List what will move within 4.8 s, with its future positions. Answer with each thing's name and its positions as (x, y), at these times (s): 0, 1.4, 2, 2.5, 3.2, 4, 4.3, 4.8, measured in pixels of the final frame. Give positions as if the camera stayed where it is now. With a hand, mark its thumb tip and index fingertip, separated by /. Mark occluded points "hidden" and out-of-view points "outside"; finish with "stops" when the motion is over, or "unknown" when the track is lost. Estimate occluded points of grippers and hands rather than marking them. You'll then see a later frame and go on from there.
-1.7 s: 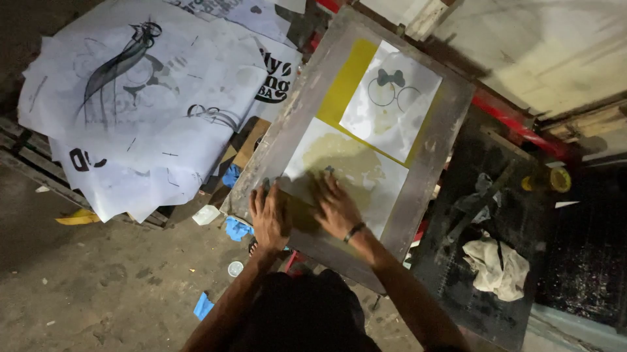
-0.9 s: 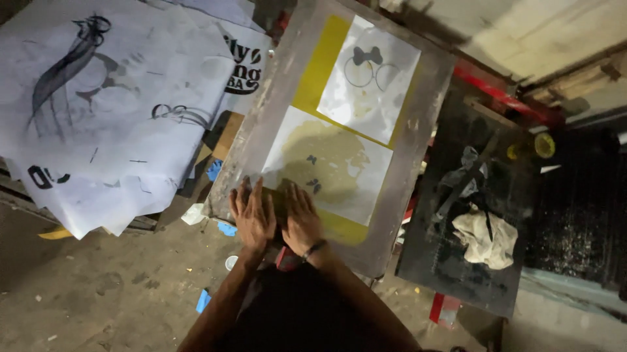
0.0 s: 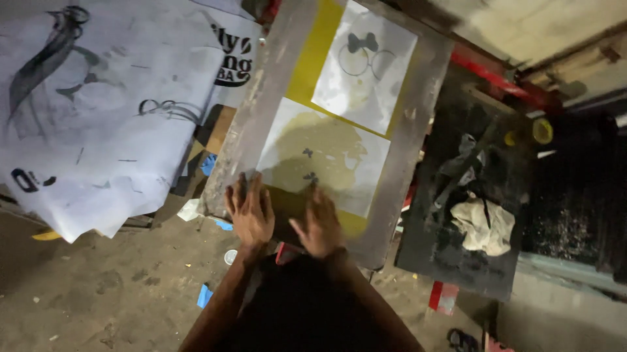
right hand: (285, 218)/(306, 196) (330, 189)/(351, 163) (338, 161)/(360, 135) (321, 157)/(344, 134) (337, 140)/(365, 125) (345, 151)/(367, 136) (357, 159)/(378, 141) (339, 193)/(355, 166)

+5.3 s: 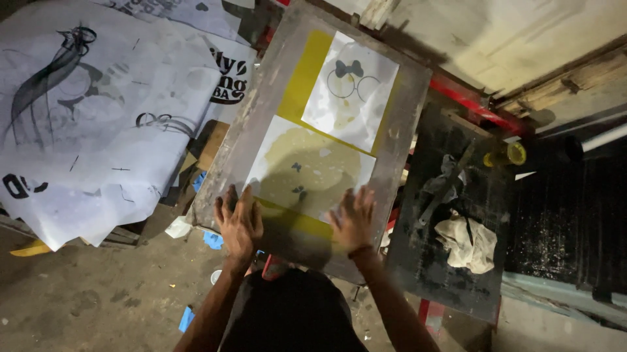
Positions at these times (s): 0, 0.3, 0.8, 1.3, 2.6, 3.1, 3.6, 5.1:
right hand: (328, 210)/(346, 187) (322, 222)/(343, 194) (291, 231)/(311, 205) (314, 236)/(337, 214) (291, 163)/(313, 149) (283, 150)/(308, 132) (329, 165)/(352, 153) (309, 208)/(329, 189)

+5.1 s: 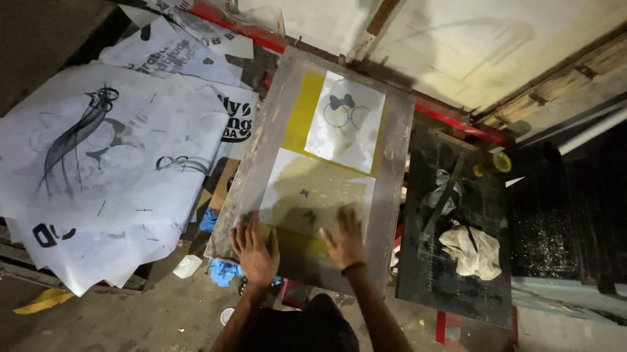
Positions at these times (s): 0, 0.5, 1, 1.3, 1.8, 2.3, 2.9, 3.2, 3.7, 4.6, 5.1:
left hand: (274, 229)/(257, 215) (272, 228)/(261, 214) (263, 224)/(253, 223) (261, 219)/(255, 223) (265, 214)/(258, 219) (275, 212)/(259, 205) (270, 219)/(256, 215) (271, 222)/(253, 216) (279, 210)/(261, 210) (272, 214)/(265, 222) (270, 217)/(263, 224)
right hand: (319, 230)/(336, 210) (357, 204)/(369, 188) (362, 190)/(369, 182) (370, 182)/(380, 173) (367, 182)/(377, 177) (362, 182)/(370, 173) (369, 179)/(377, 176) (367, 180)/(377, 180) stops

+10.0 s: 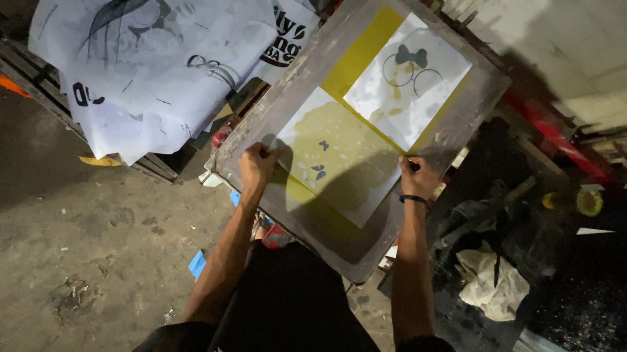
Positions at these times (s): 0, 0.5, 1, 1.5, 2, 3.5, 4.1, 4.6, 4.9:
left hand: (279, 150)/(270, 157) (277, 152)/(270, 155) (279, 149)/(270, 153) (277, 150)/(270, 152) (279, 150)/(270, 151) (279, 150)/(271, 152) (282, 149)/(271, 152) (267, 153)/(254, 153) (269, 150)/(258, 150)
right hand: (399, 158)/(409, 163) (399, 158)/(408, 164) (400, 160)/(409, 162) (400, 159)/(409, 163) (403, 158)/(409, 162) (401, 158)/(408, 162) (401, 158)/(412, 161) (502, 210)/(503, 224) (498, 213)/(504, 219)

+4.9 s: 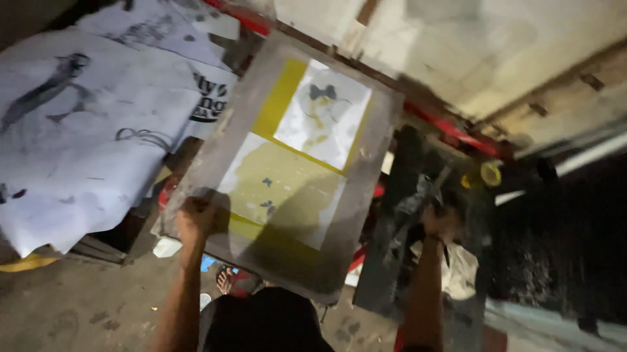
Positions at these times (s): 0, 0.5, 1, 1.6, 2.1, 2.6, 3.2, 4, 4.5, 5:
left hand: (215, 201)/(204, 204) (214, 206)/(205, 204) (206, 263)/(200, 263) (199, 288)/(197, 296) (165, 273)/(176, 271) (220, 291)/(229, 293) outside outside outside outside
right hand: (429, 204)/(436, 207) (340, 188)/(353, 181) (280, 229)/(285, 216) (251, 213)/(251, 200) (220, 272)/(229, 258) (284, 302)/(295, 290) outside (306, 303)/(304, 303) (297, 210)/(297, 206) (305, 206)/(312, 202)

